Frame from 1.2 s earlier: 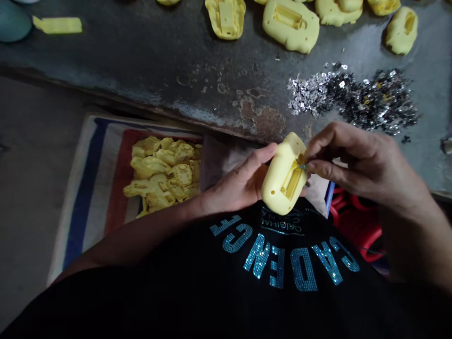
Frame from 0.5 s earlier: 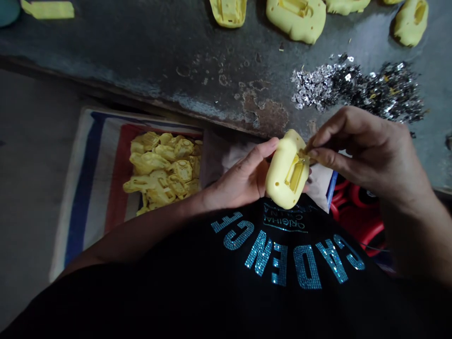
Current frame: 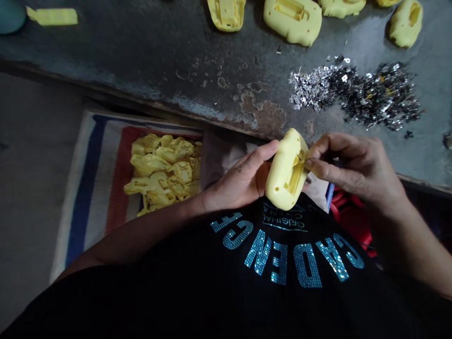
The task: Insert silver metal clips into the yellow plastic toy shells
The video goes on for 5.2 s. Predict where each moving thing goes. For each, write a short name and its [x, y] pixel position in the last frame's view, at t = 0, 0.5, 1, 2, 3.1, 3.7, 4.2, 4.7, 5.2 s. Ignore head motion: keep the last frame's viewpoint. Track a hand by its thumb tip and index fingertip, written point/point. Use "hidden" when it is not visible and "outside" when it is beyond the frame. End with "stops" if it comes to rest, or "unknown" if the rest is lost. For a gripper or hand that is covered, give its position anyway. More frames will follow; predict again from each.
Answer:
yellow plastic toy shell: [287, 170] [288, 174] [287, 173] [280, 156] [290, 173] [288, 171] [292, 161] [302, 163] [286, 132]
small silver metal clip: hidden hidden hidden [346, 127] [301, 154] hidden hidden hidden hidden
left hand: [288, 137]/[306, 140] [283, 140]/[307, 151] [280, 140]/[304, 149] [280, 129]/[296, 138] [285, 139]/[310, 153] [286, 138]/[303, 152] [289, 164]/[290, 161] [299, 156]/[303, 141] [282, 118]/[292, 112]
right hand: [301, 167]/[312, 167] [299, 166]/[308, 162] [298, 161]/[308, 159] [345, 134]/[342, 135] [296, 160]/[311, 151] [302, 156]/[307, 140] [301, 158]/[312, 128] [322, 153]/[332, 117] [349, 125]/[340, 121]

